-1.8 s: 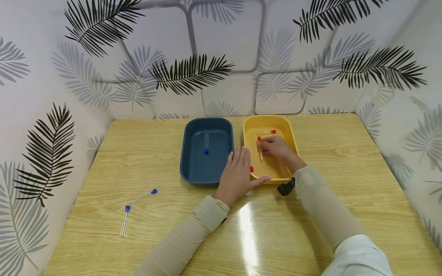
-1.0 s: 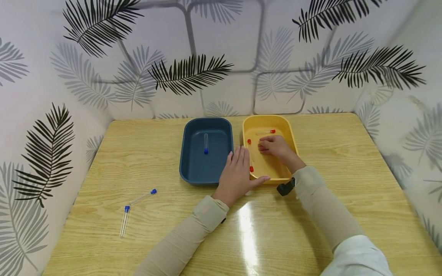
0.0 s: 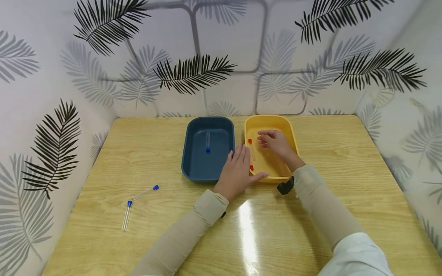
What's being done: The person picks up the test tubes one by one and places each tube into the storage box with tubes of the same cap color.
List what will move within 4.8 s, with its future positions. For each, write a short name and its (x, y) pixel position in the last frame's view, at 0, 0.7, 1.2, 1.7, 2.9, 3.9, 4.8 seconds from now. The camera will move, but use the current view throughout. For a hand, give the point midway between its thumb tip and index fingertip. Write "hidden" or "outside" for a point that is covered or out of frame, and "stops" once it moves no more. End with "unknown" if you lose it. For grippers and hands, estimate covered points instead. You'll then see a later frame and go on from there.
blue-capped test tube: (146, 192) (146, 192) (146, 192) (146, 192) (147, 188) (144, 175) (167, 161)
left hand: (256, 159) (218, 153) (175, 165) (151, 182) (155, 185) (152, 175) (173, 161)
right hand: (258, 134) (250, 143) (235, 158) (225, 161) unknown

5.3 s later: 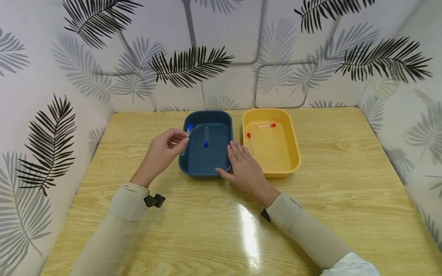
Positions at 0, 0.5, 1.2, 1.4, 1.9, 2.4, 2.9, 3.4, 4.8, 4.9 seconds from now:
blue-capped test tube: (186, 140) (203, 124) (216, 125) (218, 126) (223, 133) (225, 135) (227, 136) (227, 137) (209, 142) (209, 142)
left hand: (192, 139) (208, 124) (219, 124) (221, 126) (225, 133) (226, 134) (228, 136) (227, 135) (214, 124) (210, 124)

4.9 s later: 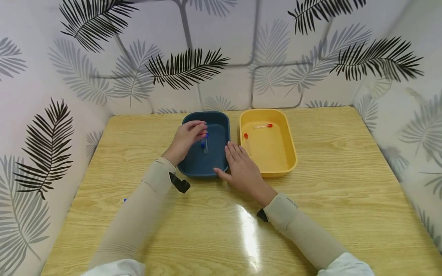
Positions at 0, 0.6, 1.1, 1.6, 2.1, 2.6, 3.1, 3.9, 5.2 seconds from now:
blue-capped test tube: (125, 201) (125, 201) (125, 201) (125, 201) (125, 201) (121, 205) (122, 204) (133, 181) (191, 126)
left hand: (207, 125) (174, 138) (147, 160) (133, 190) (133, 201) (131, 203) (132, 202) (145, 179) (196, 128)

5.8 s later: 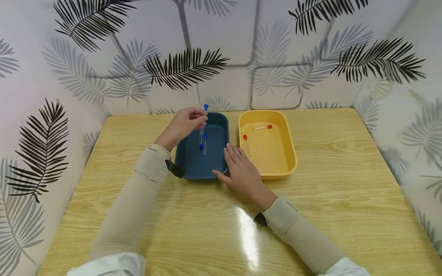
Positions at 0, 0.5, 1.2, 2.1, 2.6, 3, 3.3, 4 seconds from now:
blue-capped test tube: (204, 120) (215, 124) (223, 130) (222, 130) (215, 140) stops
left hand: (209, 118) (218, 123) (225, 129) (225, 130) (221, 127) (220, 120) (218, 113) (193, 120)

